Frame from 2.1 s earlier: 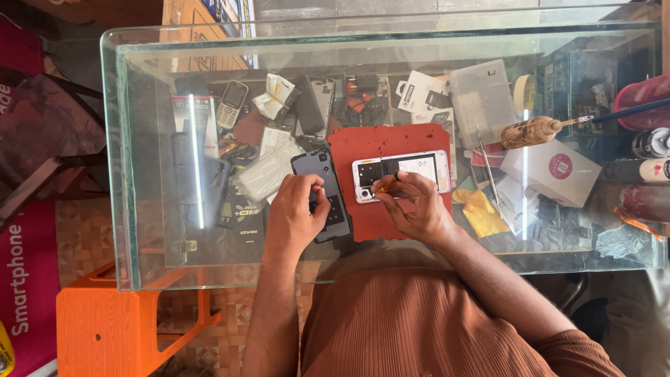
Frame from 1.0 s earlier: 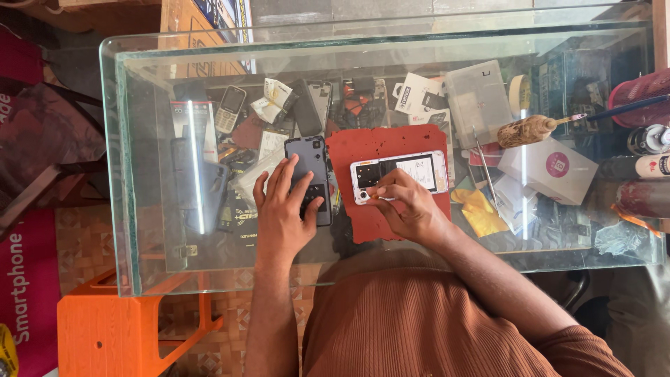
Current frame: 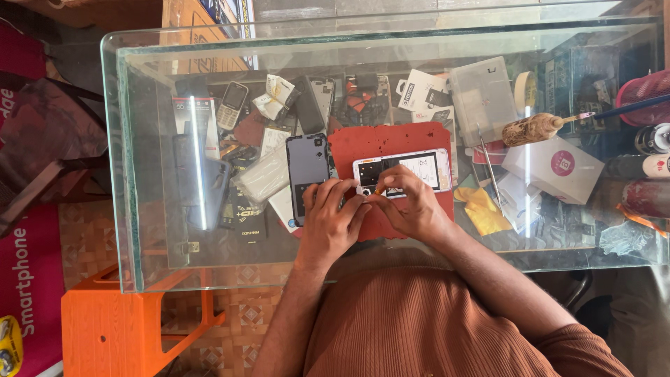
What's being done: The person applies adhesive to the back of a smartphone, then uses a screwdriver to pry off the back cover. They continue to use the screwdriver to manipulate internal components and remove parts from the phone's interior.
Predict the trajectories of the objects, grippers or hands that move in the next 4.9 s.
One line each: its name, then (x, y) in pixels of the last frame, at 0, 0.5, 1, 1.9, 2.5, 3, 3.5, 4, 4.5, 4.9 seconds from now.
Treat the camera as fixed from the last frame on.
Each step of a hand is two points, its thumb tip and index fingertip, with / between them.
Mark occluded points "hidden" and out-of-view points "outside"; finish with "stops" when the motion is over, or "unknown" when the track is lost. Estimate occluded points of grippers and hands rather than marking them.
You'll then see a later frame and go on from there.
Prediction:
orange precision screwdriver: (381, 186) (406, 177) (381, 182) (360, 192) (361, 186) (362, 187) (374, 184) (388, 174) (373, 173) (365, 181)
left hand: (366, 206)/(362, 198) (375, 201)/(370, 195) (333, 195)/(327, 193) (315, 197)/(315, 184) (356, 205)/(354, 199) (357, 206)/(355, 197) (358, 205)/(352, 199) (365, 201)/(357, 199) (312, 197)/(310, 187) (319, 198)/(313, 183)
right hand: (370, 197)/(384, 175) (404, 188)/(426, 168) (376, 194)/(395, 176) (370, 210)/(371, 204) (370, 203)/(370, 194) (358, 202)/(365, 180) (378, 193)/(384, 173) (383, 186)/(404, 156) (371, 183)/(385, 161) (365, 197)/(368, 186)

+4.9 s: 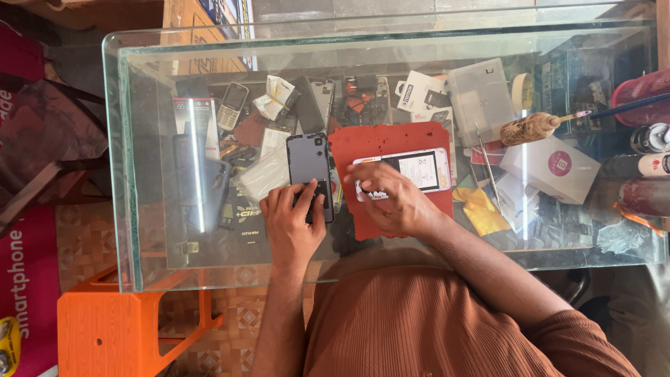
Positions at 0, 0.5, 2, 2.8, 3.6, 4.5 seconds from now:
orange precision screwdriver: (366, 180) (372, 174) (376, 170) (377, 165) (368, 168) (365, 166)
left hand: (319, 197)/(314, 182) (308, 199)/(306, 183) (355, 200)/(354, 189) (318, 188)/(310, 191) (350, 199)/(345, 185) (371, 202)/(357, 182)
right hand: (365, 196)/(369, 185) (356, 179)/(363, 161) (377, 181)/(386, 158) (375, 171)/(388, 149) (359, 171)/(364, 155) (368, 171)/(365, 155)

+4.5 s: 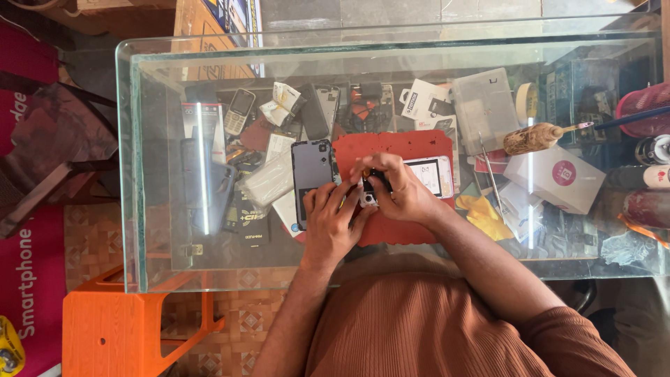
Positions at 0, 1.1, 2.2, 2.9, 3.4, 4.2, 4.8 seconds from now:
orange precision screwdriver: (366, 172) (377, 171) (401, 148) (383, 154) (380, 159) (384, 157) (387, 156)
left hand: (373, 208)/(359, 188) (372, 206)/(357, 186) (340, 180)/(334, 177) (311, 190)/(308, 184) (281, 195)/(284, 187) (286, 195)/(289, 187) (290, 196)/(292, 189)
right hand: (369, 177)/(367, 161) (380, 178)/(384, 158) (393, 161)/(417, 134) (383, 165)/(396, 145) (387, 173)/(393, 160) (378, 160)/(391, 138) (379, 163)/(399, 136)

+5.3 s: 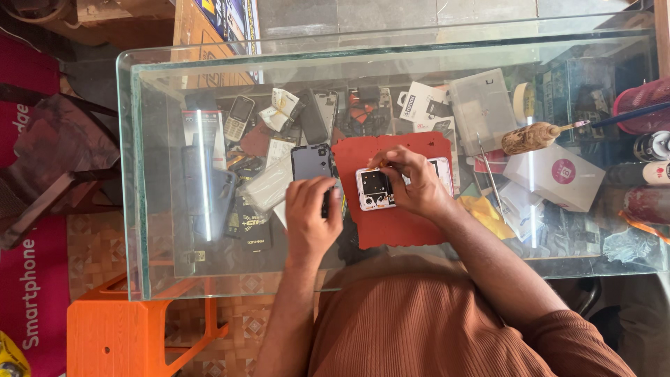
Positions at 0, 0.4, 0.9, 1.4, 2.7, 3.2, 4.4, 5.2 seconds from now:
orange precision screwdriver: (383, 163) (403, 154) (384, 155) (388, 157) (365, 169) stops
left hand: (334, 190)/(331, 181) (381, 179)/(376, 172) (345, 189)/(341, 181) (363, 191)/(356, 176) (321, 189)/(319, 181) (334, 195)/(330, 181) (370, 216)/(354, 193) (370, 213)/(357, 191)
right hand: (383, 170)/(389, 152) (395, 169)/(421, 133) (378, 168)/(394, 138) (381, 171)/(399, 140) (367, 179)/(374, 157) (354, 178)/(368, 163) (363, 179)/(358, 162) (358, 189)/(365, 165)

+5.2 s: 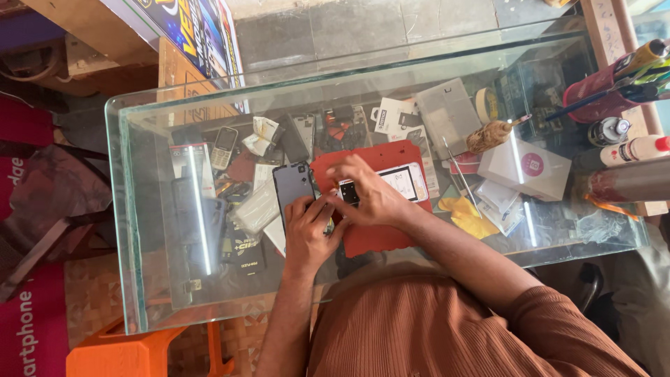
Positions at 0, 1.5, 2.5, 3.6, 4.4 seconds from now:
orange precision screwdriver: (337, 180) (343, 173) (345, 168) hidden hidden
left hand: (351, 220)/(336, 200) (342, 207)/(323, 186) (367, 220)/(335, 185) (361, 214)/(341, 181) (347, 198)/(339, 187)
right hand: (336, 198)/(338, 174) (338, 180)/(343, 162) (340, 178)/(341, 156) (343, 195)/(341, 171) (353, 180)/(347, 163)

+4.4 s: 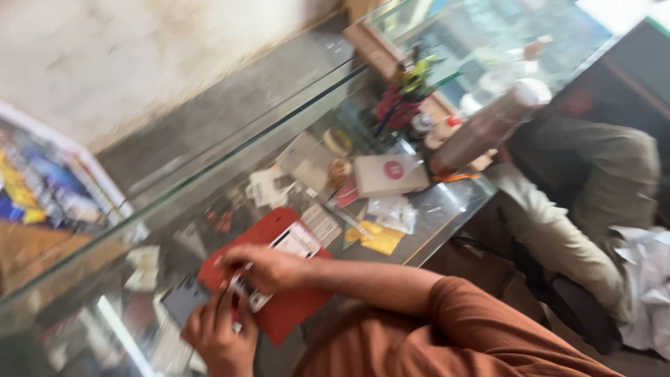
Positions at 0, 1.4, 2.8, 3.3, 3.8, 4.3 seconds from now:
orange precision screwdriver: hidden (330, 223) (307, 250) (305, 247) (299, 253) (296, 258)
white smartphone with exposed interior: (276, 264) (276, 264) (276, 264) (276, 264) (271, 263) (261, 272)
left hand: (241, 293)/(229, 287) (230, 277)/(219, 273) (184, 328)/(175, 319) (244, 309)/(212, 300) (289, 281)/(274, 260) (277, 292)/(268, 274)
right hand: (238, 275)/(220, 265) (329, 235)/(342, 202) (309, 256)/(312, 249) (303, 257)/(307, 242) (304, 255)/(298, 244) (302, 265)/(297, 252)

